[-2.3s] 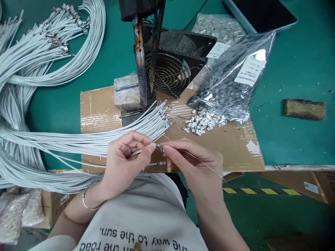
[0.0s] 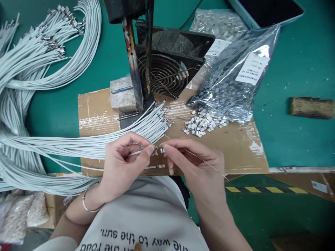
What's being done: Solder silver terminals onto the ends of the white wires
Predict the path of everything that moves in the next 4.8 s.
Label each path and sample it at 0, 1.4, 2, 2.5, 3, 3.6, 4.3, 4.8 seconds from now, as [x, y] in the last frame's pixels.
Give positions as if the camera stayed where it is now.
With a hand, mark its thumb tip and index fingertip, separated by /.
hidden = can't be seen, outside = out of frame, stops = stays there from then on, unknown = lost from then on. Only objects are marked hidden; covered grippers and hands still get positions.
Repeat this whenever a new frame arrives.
thin solder wire: [197, 156] [195, 161] [199, 160] [199, 160] [197, 159] [195, 158] [176, 135] [176, 130]
white wire: [135, 153] [136, 154] [137, 153] [137, 152] [137, 151] [130, 137] [123, 126] [123, 123]
small silver terminal: [162, 150] [164, 149] [160, 147] [159, 147] [159, 146] [150, 131] [143, 116] [143, 113]
left hand: [154, 146]/[149, 152] [152, 144]/[149, 152] [155, 148]/[152, 153] [155, 147]/[153, 152] [156, 147]/[153, 152] [147, 133]/[143, 137] [140, 119]/[136, 122] [140, 115]/[136, 118]
right hand: [163, 147]/[161, 147] [166, 147]/[164, 145] [164, 146]/[161, 144] [164, 146]/[161, 142] [164, 145]/[160, 142] [175, 140]/[175, 149] [157, 125]/[160, 132] [157, 122]/[161, 128]

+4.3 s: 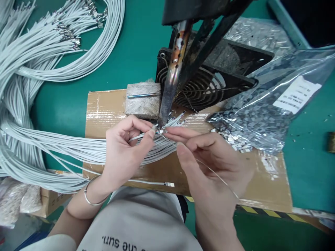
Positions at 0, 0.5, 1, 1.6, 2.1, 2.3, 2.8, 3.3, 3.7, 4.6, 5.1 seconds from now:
right hand: [177, 143]/[182, 154] [178, 140]/[185, 150] [178, 141]/[185, 150] [176, 140]/[182, 151] [176, 141]/[182, 151] [176, 141]/[182, 151] [175, 141]/[182, 151] [175, 140]/[181, 150] [174, 141]/[181, 149] [174, 141]/[179, 148] [173, 141]/[178, 148]

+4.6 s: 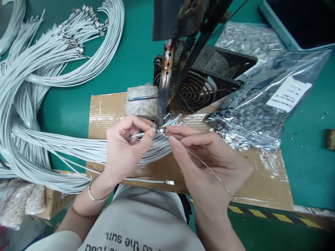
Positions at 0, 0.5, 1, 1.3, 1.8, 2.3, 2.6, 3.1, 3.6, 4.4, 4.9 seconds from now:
thin solder wire: [199, 158] [200, 159] [198, 159] [198, 159] [198, 158] [198, 159] [197, 160] [201, 172] [206, 188] [263, 183] [245, 189]
white wire: [137, 135] [137, 135] [136, 136] [136, 135] [137, 135] [136, 135] [137, 136] [139, 154] [143, 173] hidden hidden
small silver terminal: [162, 130] [162, 130] [161, 130] [162, 130] [161, 130] [161, 130] [160, 131] [165, 146] [166, 161] hidden hidden
left hand: [155, 130]/[152, 135] [154, 131]/[151, 135] [154, 129]/[151, 134] [154, 129]/[152, 135] [154, 130]/[152, 134] [154, 129]/[151, 135] [153, 130]/[150, 135] [159, 146]/[155, 152] [158, 166]/[156, 170] [148, 176]/[151, 176] [134, 169]/[139, 172]
right hand: [171, 139]/[175, 145] [171, 140]/[175, 145] [170, 138]/[174, 145] [170, 140]/[174, 146] [169, 139]/[173, 144] [169, 140]/[172, 146] [170, 140]/[173, 147] [176, 142]/[170, 152] [171, 153]/[172, 172] [298, 172]/[222, 161] [211, 152]/[205, 151]

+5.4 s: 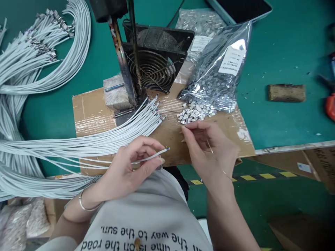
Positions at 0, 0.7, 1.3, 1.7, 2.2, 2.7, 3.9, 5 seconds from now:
thin solder wire: [211, 149] [192, 156] [205, 148] [200, 150] [192, 154] [192, 155] [198, 153] [193, 155]
white wire: [147, 158] [142, 152] [147, 154] [145, 149] [142, 150] [142, 151] [143, 153] [138, 150]
small silver terminal: [183, 126] [159, 146] [172, 142] [170, 146] [160, 147] [161, 148] [165, 152] [160, 144]
left hand: [160, 158]/[162, 150] [158, 144]/[153, 154] [161, 152]/[159, 156] [155, 142]/[152, 150] [160, 143]/[151, 150] [157, 147]/[151, 150] [158, 150]/[154, 158] [154, 142]/[150, 146]
right hand: [183, 129]/[183, 128] [162, 146]/[156, 146] [173, 138]/[172, 138] [169, 140]/[168, 141] [161, 143]/[157, 142] [162, 144]/[157, 142] [163, 150]/[164, 152] [163, 144]/[157, 141]

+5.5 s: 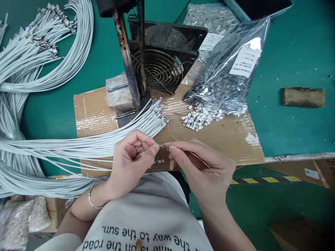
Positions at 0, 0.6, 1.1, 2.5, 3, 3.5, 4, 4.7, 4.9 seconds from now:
thin solder wire: [203, 161] [201, 162] [196, 161] [196, 150] [195, 148] [175, 133] [174, 127] stops
white wire: [141, 153] [140, 152] [140, 151] [141, 147] [133, 136] [123, 128] [121, 124] stops
small silver terminal: [167, 148] [167, 149] [162, 148] [162, 141] [152, 126] [142, 115] [140, 111] stops
left hand: [158, 144]/[154, 150] [156, 141]/[153, 148] [156, 143]/[153, 147] [158, 143]/[155, 146] [149, 129]/[145, 132] [140, 119]/[135, 122] [138, 115]/[133, 118] stops
right hand: [171, 147]/[166, 147] [171, 149]/[165, 147] [166, 149]/[160, 148] [169, 138]/[163, 135] [175, 132]/[176, 140] [155, 123]/[158, 128] [154, 118]/[157, 123] stops

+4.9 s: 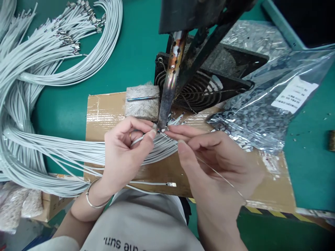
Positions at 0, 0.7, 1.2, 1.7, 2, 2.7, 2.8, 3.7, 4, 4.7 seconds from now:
thin solder wire: [206, 164] [205, 165] [206, 165] [205, 165] [206, 166] [207, 166] [207, 166] [205, 165] [206, 167] [200, 169]
right hand: [176, 142]/[182, 152] [175, 144]/[182, 154] [175, 143]/[181, 151] [174, 142]/[180, 150] [174, 142]/[180, 150] [174, 142]/[180, 150] [175, 142]/[180, 150] [173, 142]/[178, 149] [172, 143]/[178, 149] [170, 146]/[173, 152]

